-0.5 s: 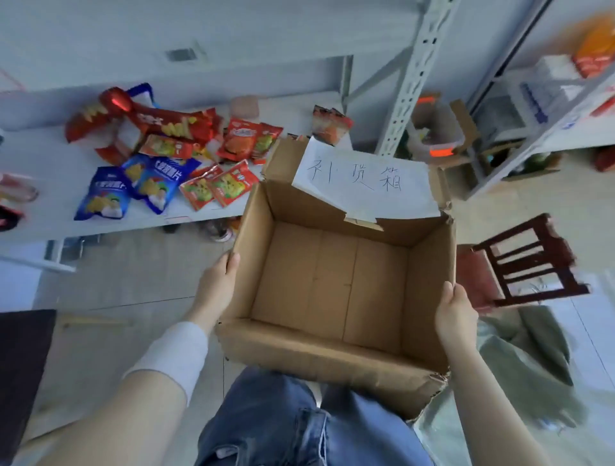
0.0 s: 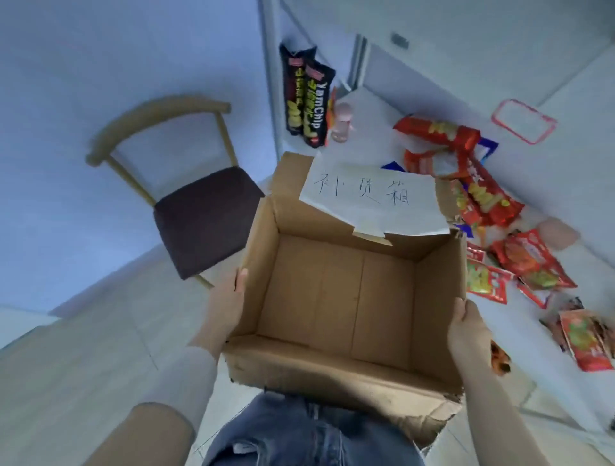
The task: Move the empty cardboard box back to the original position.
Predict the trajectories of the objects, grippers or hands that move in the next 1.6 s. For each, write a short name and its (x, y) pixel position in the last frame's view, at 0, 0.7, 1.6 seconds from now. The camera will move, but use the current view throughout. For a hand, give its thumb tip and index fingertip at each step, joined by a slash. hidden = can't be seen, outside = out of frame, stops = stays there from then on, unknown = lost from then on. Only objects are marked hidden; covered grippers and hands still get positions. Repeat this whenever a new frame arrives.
open cardboard box with paper label: (346, 293) (200, 161) (202, 183)
left hand: (241, 269)/(245, 269) (119, 194)/(131, 203) (143, 208)/(140, 214)
right hand: (461, 300)/(460, 302) (264, 121)/(268, 130) (247, 154)/(257, 157)

